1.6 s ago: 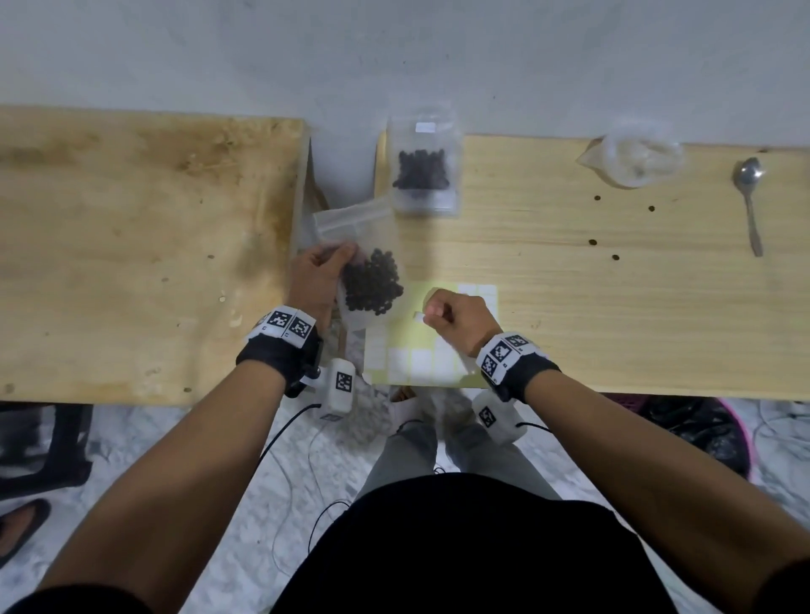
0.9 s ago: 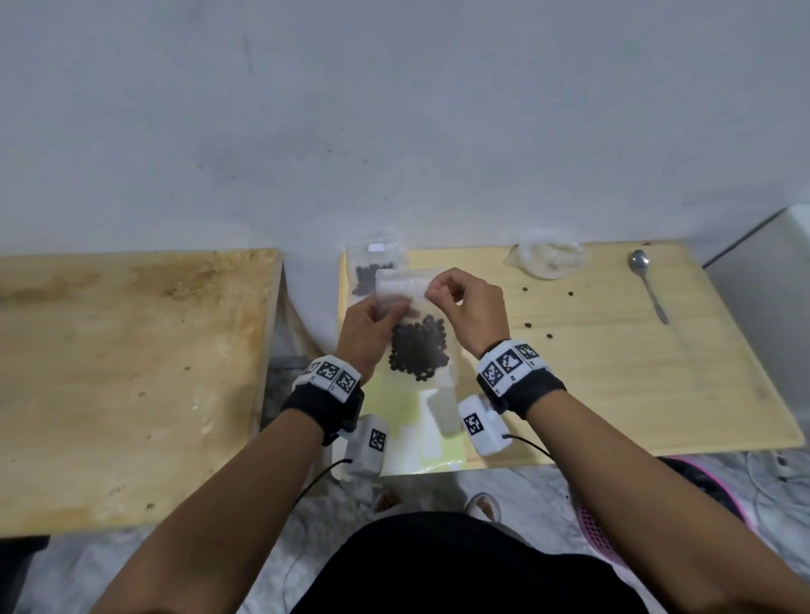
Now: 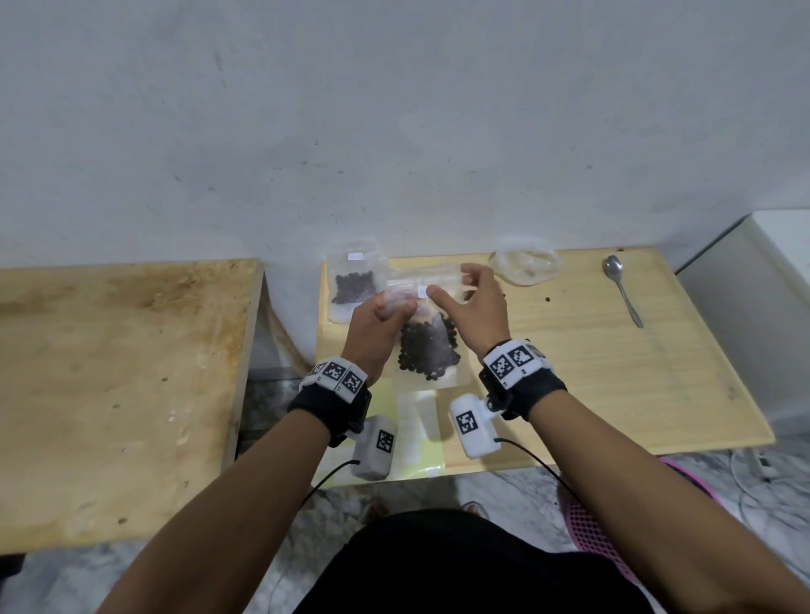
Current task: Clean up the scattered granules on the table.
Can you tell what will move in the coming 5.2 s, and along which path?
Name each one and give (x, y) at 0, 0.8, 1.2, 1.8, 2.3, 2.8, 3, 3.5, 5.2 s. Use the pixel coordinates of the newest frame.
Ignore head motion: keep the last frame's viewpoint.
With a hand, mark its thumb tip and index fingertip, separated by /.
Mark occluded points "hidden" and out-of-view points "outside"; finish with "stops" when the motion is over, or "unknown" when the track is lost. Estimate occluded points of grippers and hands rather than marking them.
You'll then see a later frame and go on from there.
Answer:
clear zip bag of dark granules: (428, 332) (425, 321) (409, 315) (370, 275) (365, 278) stops
small white label sticker: (423, 291) (428, 284) (410, 276) (368, 244) (364, 248) stops
left hand: (412, 305)/(415, 300) (420, 285)/(419, 278) (400, 277)/(396, 273) (347, 453)/(348, 471) unknown
right hand: (430, 288)/(453, 277) (439, 276)/(442, 298) (419, 323)/(424, 317) (377, 279)/(386, 281) unknown

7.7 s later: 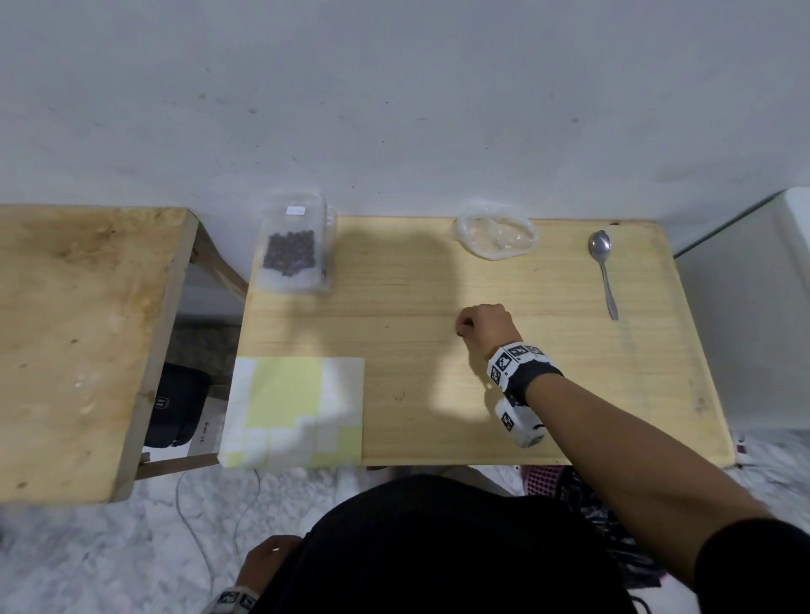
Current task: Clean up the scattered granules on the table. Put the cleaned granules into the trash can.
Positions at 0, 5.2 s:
crumpled translucent plastic bag: (496, 233) (585, 342)
left hand: (301, 544)/(307, 543) (334, 524)/(336, 520)
right hand: (472, 328)/(460, 334) (609, 351)/(604, 337)

